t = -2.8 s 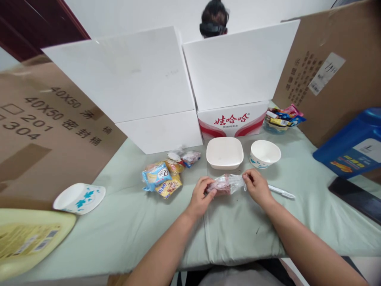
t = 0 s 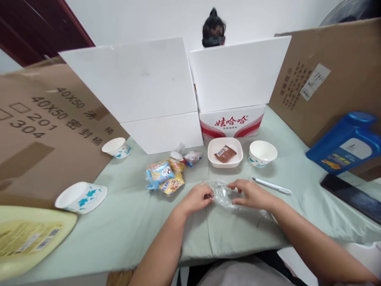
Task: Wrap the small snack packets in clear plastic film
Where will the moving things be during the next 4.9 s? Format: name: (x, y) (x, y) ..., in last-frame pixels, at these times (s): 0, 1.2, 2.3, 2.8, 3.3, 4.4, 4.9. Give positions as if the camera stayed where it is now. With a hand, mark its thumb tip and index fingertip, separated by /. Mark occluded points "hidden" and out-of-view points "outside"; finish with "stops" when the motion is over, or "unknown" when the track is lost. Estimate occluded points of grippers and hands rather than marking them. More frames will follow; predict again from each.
clear plastic film sheet: (224, 195) (233, 236) (230, 227) (228, 228) (230, 225) (224, 223) (224, 223)
left hand: (213, 201)/(213, 201) (229, 243)/(231, 200) (217, 208)/(218, 205) (237, 189)/(235, 185) (249, 194)/(250, 185) (246, 186)/(250, 183) (247, 188)/(247, 185)
right hand: (233, 199)/(229, 187) (237, 213)/(234, 200) (244, 219)/(241, 200) (232, 216)/(228, 203) stops

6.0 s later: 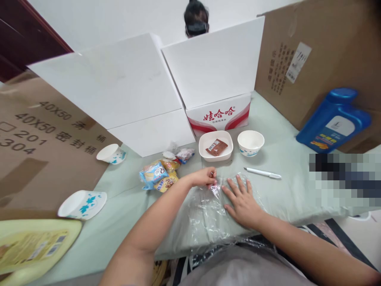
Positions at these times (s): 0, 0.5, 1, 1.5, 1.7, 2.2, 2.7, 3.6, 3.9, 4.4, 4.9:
clear plastic film sheet: (214, 213) (215, 213) (217, 212) (221, 209) (220, 205) (217, 198) (214, 197) (211, 197) (219, 194) (219, 194) (217, 188)
left hand: (219, 184)/(216, 178) (196, 185)/(199, 179) (204, 198)/(205, 190) (182, 244)/(190, 216) (186, 259)/(194, 235) (183, 202)/(184, 211) (184, 199)/(185, 199) (183, 196)/(184, 188) (203, 218)/(201, 199) (185, 209)/(191, 209) (186, 186)/(186, 182)
right hand: (225, 206)/(222, 187) (226, 201)/(228, 182) (228, 196)/(234, 176) (261, 224)/(245, 196) (265, 242)/(251, 225) (246, 184)/(242, 180) (241, 180)/(241, 179) (232, 201)/(227, 182) (238, 201)/(238, 177) (254, 199)/(249, 200) (246, 180)/(247, 178)

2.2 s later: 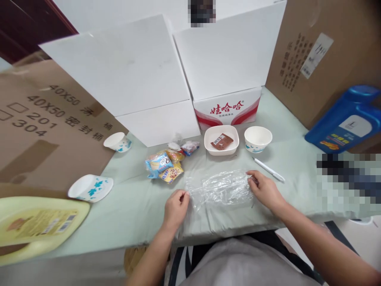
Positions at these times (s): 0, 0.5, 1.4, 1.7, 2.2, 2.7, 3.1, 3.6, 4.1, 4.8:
clear plastic film sheet: (220, 191) (217, 189) (214, 189) (222, 187) (222, 187) (221, 181) (228, 186) (232, 185) (232, 182) (230, 180)
left hand: (187, 192)/(187, 200) (188, 189)/(188, 189) (187, 187)/(188, 179) (205, 209)/(204, 190) (188, 199)/(194, 199) (190, 177)/(189, 173) (224, 193)/(226, 182) (232, 214)/(238, 203) (230, 212)/(235, 196) (221, 190)/(228, 191)
right hand: (250, 179)/(246, 174) (245, 176)/(245, 174) (235, 195)/(231, 176) (241, 195)/(242, 172) (258, 194)/(252, 195) (250, 175)/(251, 173) (256, 186)/(255, 187) (237, 165)/(234, 170) (233, 170)/(230, 170) (230, 175)/(225, 172)

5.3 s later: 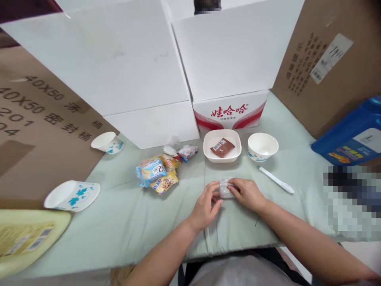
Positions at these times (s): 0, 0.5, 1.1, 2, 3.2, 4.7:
clear plastic film sheet: (225, 188) (225, 188) (224, 187) (229, 186) (262, 147) (262, 147)
dark blue snack packet: (188, 153) (188, 153) (188, 153) (189, 148) (222, 191) (223, 186)
clear plastic film sheet: (189, 151) (189, 151) (189, 151) (190, 147) (225, 190) (226, 185)
left hand: (220, 201)/(220, 187) (218, 200)/(225, 196) (220, 199)/(228, 192) (187, 154)/(192, 146) (219, 200)/(217, 176) (215, 193)/(217, 184)
right hand: (229, 186)/(228, 185) (229, 183)/(229, 183) (228, 188)/(220, 182) (236, 183)/(228, 184) (247, 190)/(236, 186) (247, 174)/(244, 173)

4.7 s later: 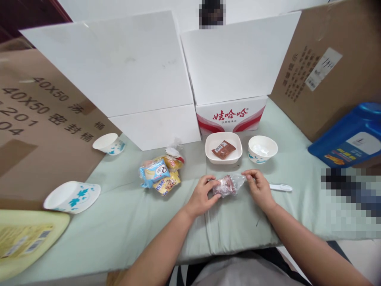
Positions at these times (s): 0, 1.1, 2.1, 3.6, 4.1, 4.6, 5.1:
dark blue snack packet: (225, 187) (225, 179) (231, 202) (230, 226) (245, 172) (219, 152) (228, 153)
clear plastic film sheet: (229, 185) (223, 179) (234, 206) (223, 193) (226, 196) (223, 189) (229, 210)
left hand: (218, 193)/(220, 185) (209, 180)/(213, 177) (205, 180)/(208, 182) (218, 207)/(219, 190) (217, 214)/(218, 194) (216, 215)/(218, 194) (216, 248)/(220, 216)
right hand: (249, 174)/(245, 174) (238, 184)/(235, 181) (264, 179)/(262, 182) (233, 243)/(220, 214) (239, 177)/(239, 169) (218, 166)/(215, 158) (233, 205)/(231, 179)

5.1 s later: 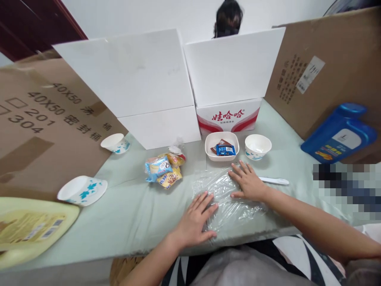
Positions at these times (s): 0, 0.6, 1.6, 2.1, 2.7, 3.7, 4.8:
clear plastic film sheet: (227, 202) (224, 199) (223, 188) (230, 188) (222, 189) (219, 186) (222, 190)
left hand: (215, 235)/(218, 207) (192, 223)/(196, 224) (208, 191)/(212, 188) (216, 200)/(219, 184) (199, 212)/(202, 199) (240, 183)/(246, 185) (238, 182)/(246, 185)
right hand: (231, 197)/(229, 174) (261, 219)/(256, 222) (239, 177)/(240, 179) (243, 171)/(242, 168) (251, 209)/(244, 195) (262, 195)/(259, 197) (251, 200)/(254, 197)

